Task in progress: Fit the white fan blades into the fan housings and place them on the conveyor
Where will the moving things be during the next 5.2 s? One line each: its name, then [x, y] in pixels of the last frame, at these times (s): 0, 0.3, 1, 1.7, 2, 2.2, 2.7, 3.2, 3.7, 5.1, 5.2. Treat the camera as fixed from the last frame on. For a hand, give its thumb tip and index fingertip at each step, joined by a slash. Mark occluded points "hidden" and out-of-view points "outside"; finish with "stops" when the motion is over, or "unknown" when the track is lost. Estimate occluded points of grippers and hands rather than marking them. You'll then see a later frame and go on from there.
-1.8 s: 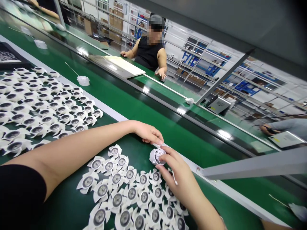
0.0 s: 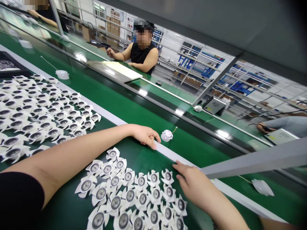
white fan housing with wire: [262, 187] [262, 187] [262, 187] [262, 187] [262, 187] [262, 187] [262, 187] [262, 187] [204, 152] [196, 177] [193, 171]
left hand: [155, 152]/[160, 145] [155, 152]/[160, 145] [156, 151]/[160, 145] [156, 151]/[160, 144] [156, 150]/[160, 144] [156, 151]/[160, 145] [156, 151]/[160, 144] [156, 151]/[160, 145] [156, 151]/[160, 144] [152, 177]/[162, 148] [152, 175]/[161, 148]
right hand: [181, 174]/[172, 165] [181, 173]/[172, 169] [179, 174]/[172, 168] [178, 171]/[174, 167] [177, 171]/[174, 166] [177, 170]/[174, 169] [188, 154]/[185, 148] [189, 154]/[185, 149] [188, 152]/[184, 149] [195, 181]/[191, 172] [192, 174]/[189, 166]

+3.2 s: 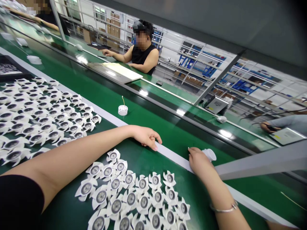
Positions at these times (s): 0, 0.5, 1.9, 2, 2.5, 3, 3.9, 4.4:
white fan housing with wire: [209, 155] [207, 154] [199, 180] [196, 174] [184, 165] [164, 167] [157, 165] [169, 144]
white fan blade: [155, 180] [155, 180] [155, 179] [157, 179] [158, 170] [155, 166] hidden hidden
left hand: [157, 153]/[161, 146] [157, 152]/[161, 145] [154, 179]/[163, 149] [154, 177]/[163, 149] [161, 173]/[163, 148] [165, 146]/[162, 148] [159, 158]/[161, 147] [158, 152]/[160, 146]
right hand: [192, 155]/[187, 149] [190, 152]/[186, 150] [198, 183]/[194, 173] [195, 177]/[191, 168] [184, 168]/[184, 156] [165, 174]/[160, 164] [161, 172]/[157, 170] [177, 156]/[179, 140]

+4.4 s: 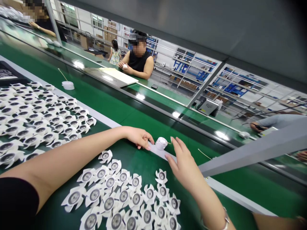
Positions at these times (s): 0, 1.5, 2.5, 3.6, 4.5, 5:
white fan housing with wire: [239, 174] [239, 174] [182, 150] [155, 157] [149, 165] [155, 173]
white fan blade: [162, 176] [162, 176] [162, 176] [152, 168] hidden hidden
left hand: [150, 151]/[153, 146] [150, 151]/[153, 146] [150, 151]/[153, 147] [150, 152]/[153, 147] [148, 162]/[155, 146] [148, 173]/[158, 148]
right hand: [168, 155]/[171, 140] [182, 156]/[185, 148] [184, 154]/[186, 147] [160, 171]/[159, 154] [155, 175]/[154, 158] [153, 176]/[152, 160]

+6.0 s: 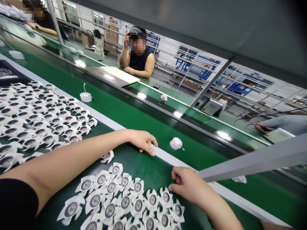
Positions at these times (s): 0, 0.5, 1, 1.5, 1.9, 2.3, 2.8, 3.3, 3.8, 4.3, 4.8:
white fan housing with wire: [239, 179] [239, 179] [239, 179] [239, 179] [239, 179] [239, 179] [239, 179] [239, 179] [169, 139] [176, 151] [162, 155]
white fan blade: [106, 156] [106, 156] [106, 156] [106, 156] [106, 156] [106, 156] [106, 156] [106, 156] [106, 156] [119, 156] [149, 158]
left hand: [154, 157]/[158, 148] [155, 157]/[157, 148] [155, 156]/[158, 149] [155, 157]/[158, 148] [155, 157]/[157, 148] [155, 157]/[158, 148] [154, 157]/[157, 148] [154, 157]/[157, 148] [137, 157]/[146, 137] [121, 160]/[131, 144] [150, 155]/[155, 147]
right hand: [174, 189]/[175, 183] [173, 189]/[175, 182] [172, 189]/[175, 182] [172, 189]/[175, 181] [172, 190]/[175, 182] [172, 190]/[175, 182] [172, 190]/[175, 181] [173, 190]/[175, 181] [171, 145]/[167, 128] [174, 152]/[178, 149] [162, 162]/[163, 161]

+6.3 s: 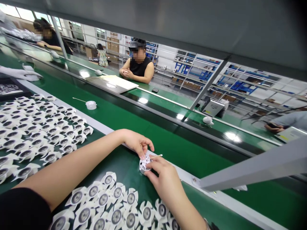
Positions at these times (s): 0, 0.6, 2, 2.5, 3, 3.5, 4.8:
white fan housing with wire: [145, 164] [143, 163] [113, 115] stops
white fan housing with wire: [240, 188] [240, 188] [176, 162] [170, 171] [157, 171] [147, 173] [161, 148]
white fan blade: [131, 198] [131, 198] [131, 198] [133, 197] [148, 174] hidden hidden
white fan blade: [118, 192] [118, 192] [118, 192] [118, 192] [118, 192] [118, 192] [147, 171]
left hand: [143, 162]/[153, 153] [143, 163]/[152, 154] [149, 161]/[153, 151] [134, 200]/[157, 166] [153, 164]/[155, 158] [146, 171]/[155, 158] [151, 172]/[157, 159]
right hand: [147, 172]/[144, 168] [147, 173]/[145, 169] [192, 150]/[190, 150] [171, 173]/[173, 163] [161, 176]/[165, 172] [149, 181]/[146, 179] unknown

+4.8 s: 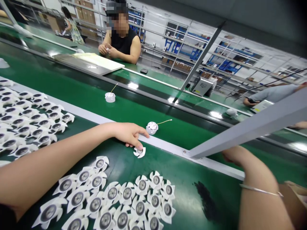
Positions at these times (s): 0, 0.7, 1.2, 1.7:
white fan housing with wire: hidden hidden [154, 158] [141, 148]
left hand: [142, 151]/[149, 139] [142, 152]/[149, 139] [142, 153]/[150, 139] [149, 141]/[149, 139]

